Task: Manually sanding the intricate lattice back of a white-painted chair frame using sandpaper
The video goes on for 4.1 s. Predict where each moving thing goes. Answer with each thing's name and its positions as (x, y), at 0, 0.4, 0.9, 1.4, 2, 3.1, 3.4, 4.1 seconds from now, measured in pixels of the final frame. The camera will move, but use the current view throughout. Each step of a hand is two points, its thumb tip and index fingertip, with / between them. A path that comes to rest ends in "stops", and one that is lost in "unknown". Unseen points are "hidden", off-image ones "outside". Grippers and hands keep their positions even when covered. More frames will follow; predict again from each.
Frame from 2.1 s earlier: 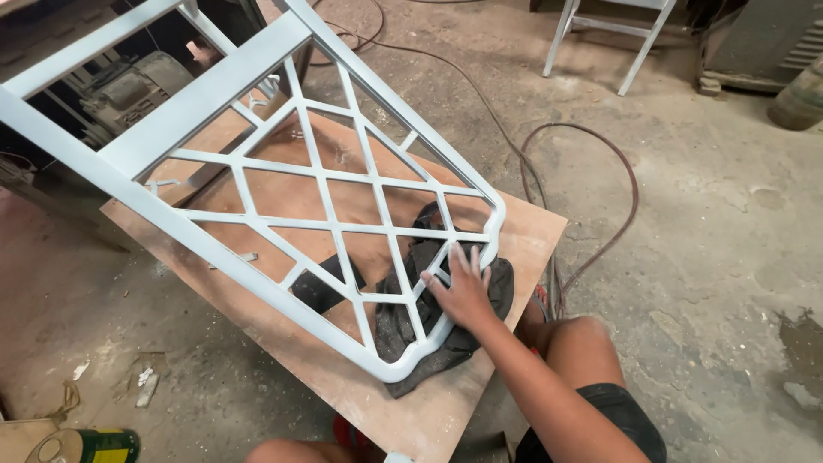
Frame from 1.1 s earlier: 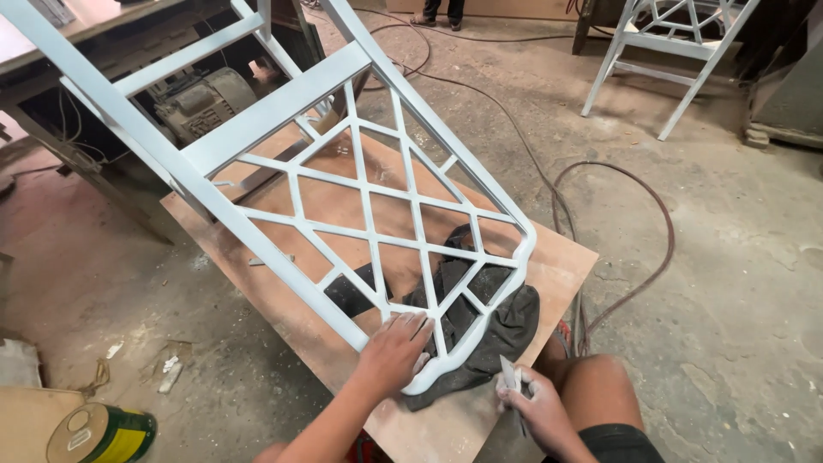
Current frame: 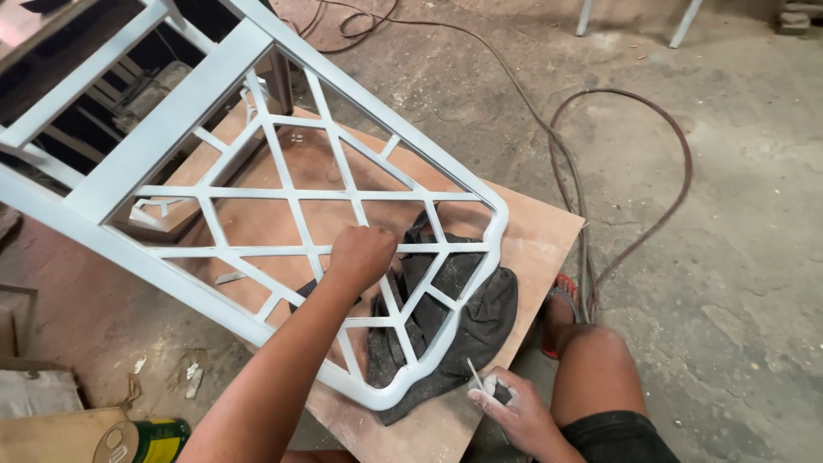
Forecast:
grey flat sandpaper piece: (477, 377) (492, 288) (463, 263) (434, 259) (474, 264) (476, 262) (475, 271) (478, 277)
left hand: (376, 250)/(378, 257) (346, 219)/(328, 179) (337, 226)/(316, 189) stops
right hand: (472, 387)/(481, 397) (479, 293)/(485, 305) (453, 264)/(465, 253) (435, 276)/(442, 254) (466, 268)/(479, 252) (468, 271)/(480, 254) stops

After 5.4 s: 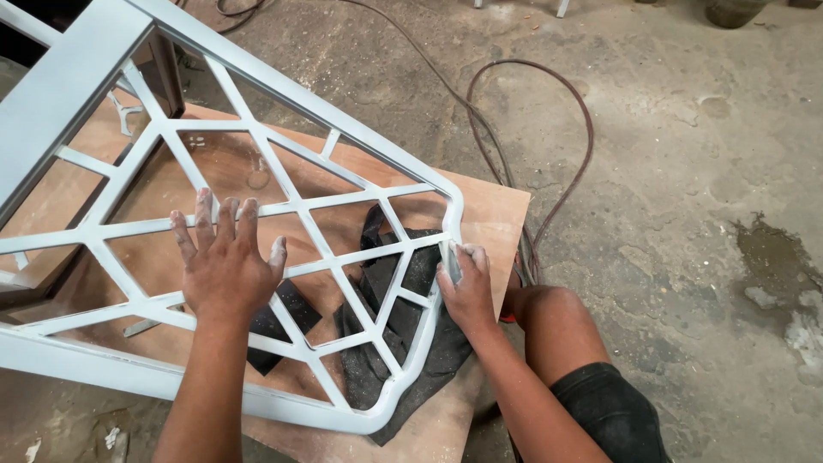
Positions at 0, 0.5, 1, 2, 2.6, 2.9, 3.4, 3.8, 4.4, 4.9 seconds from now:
grey flat sandpaper piece: (453, 264) (457, 257) (452, 255) (455, 254) (480, 257) (471, 239) (471, 202) (456, 204) stops
right hand: (439, 263)/(452, 243) (446, 260)/(448, 239) (445, 260)/(448, 241) (447, 257)/(450, 241) (485, 248)/(484, 241) (468, 223)/(478, 216) (466, 225)/(470, 219) (457, 229)/(467, 223) (453, 237)/(463, 230) (453, 235)/(461, 229)

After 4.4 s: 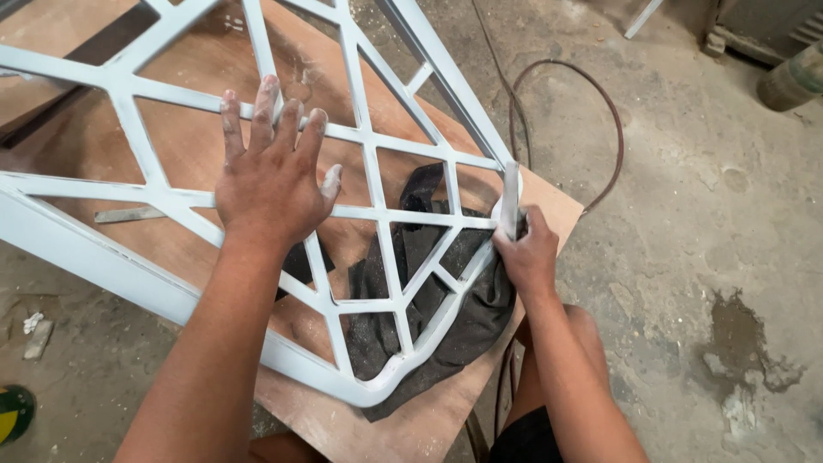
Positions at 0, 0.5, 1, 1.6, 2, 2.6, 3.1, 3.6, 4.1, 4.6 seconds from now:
grey flat sandpaper piece: (511, 201) (511, 201) (530, 202) (537, 210) (529, 243) (558, 249) (514, 190) stops
small folded whitish sandpaper: (278, 108) (278, 111) (276, 111) (277, 115) (289, 114) (483, 233) (461, 228) (473, 233) (489, 233) (473, 231)
left hand: (342, 170)/(320, 114) (343, 169)/(319, 114) (343, 171)/(319, 115) (342, 173)/(318, 114) (361, 171)/(346, 116) (485, 256)/(481, 238) (458, 246)/(460, 234) (462, 257)/(470, 246) (475, 252)/(481, 243) (459, 257)/(469, 246)
right hand: (501, 233)/(514, 229) (502, 230)/(511, 227) (513, 226)/(521, 226) (516, 233)/(529, 227) (507, 257)/(525, 274) (534, 231)/(532, 237) (508, 177)/(503, 180) (513, 176)/(506, 181) stops

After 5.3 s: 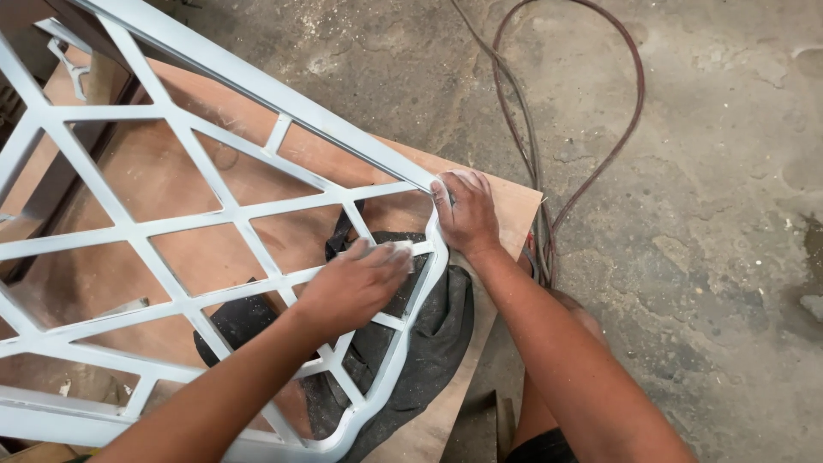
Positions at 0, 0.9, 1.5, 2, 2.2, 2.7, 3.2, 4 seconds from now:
small folded whitish sandpaper: (403, 253) (380, 249) (413, 238) (389, 247) (415, 240) stops
left hand: (384, 290)/(405, 272) (365, 286)/(385, 270) (399, 278)/(414, 263) (377, 285)/(393, 270) (404, 280)/(416, 267) (399, 281)/(415, 266) (412, 271)/(426, 258) (413, 275)/(427, 260)

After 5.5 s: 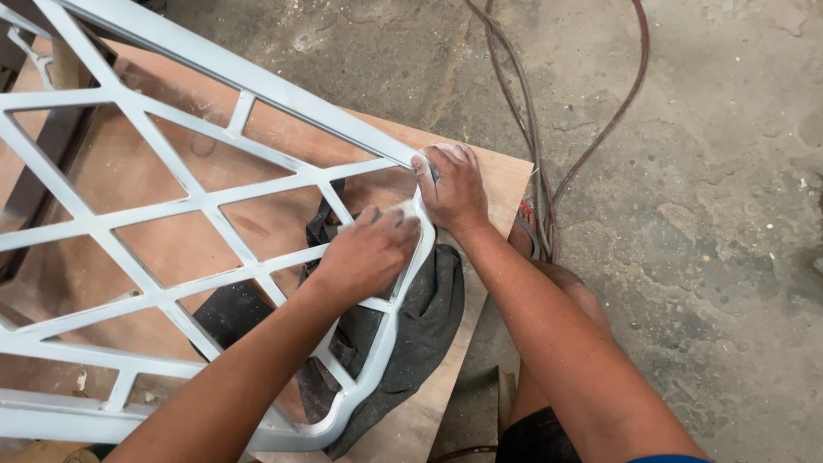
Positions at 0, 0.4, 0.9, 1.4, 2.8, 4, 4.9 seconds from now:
small folded whitish sandpaper: (406, 212) (407, 215) (382, 206) (402, 214) (412, 212) (410, 207) (410, 214)
left hand: (402, 249)/(409, 239) (404, 251)/(411, 241) (373, 225)/(384, 211) (401, 221)/(385, 212) (394, 224)/(397, 215) (397, 218)/(402, 211) (388, 219)/(397, 208)

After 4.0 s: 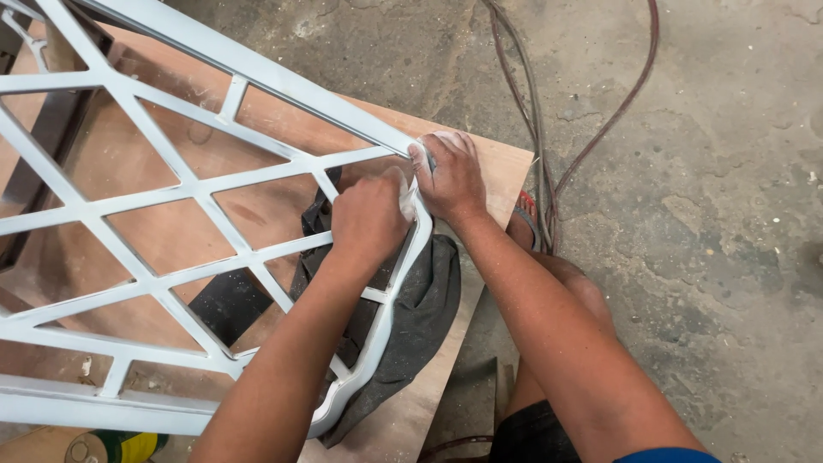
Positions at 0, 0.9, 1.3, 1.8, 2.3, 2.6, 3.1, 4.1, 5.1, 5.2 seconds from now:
small folded whitish sandpaper: (405, 199) (405, 207) (398, 196) (343, 222) (344, 227) (360, 217) (304, 199) (284, 182) (254, 148) (193, 117)
left hand: (392, 210)/(397, 204) (382, 211)/(392, 200) (385, 207)/(389, 194) (357, 230)/(346, 199) (362, 230)/(352, 197) (376, 222)/(363, 193) (312, 211)/(302, 196) (293, 212)/(308, 177) (266, 169)/(247, 126) (236, 158)/(219, 111)

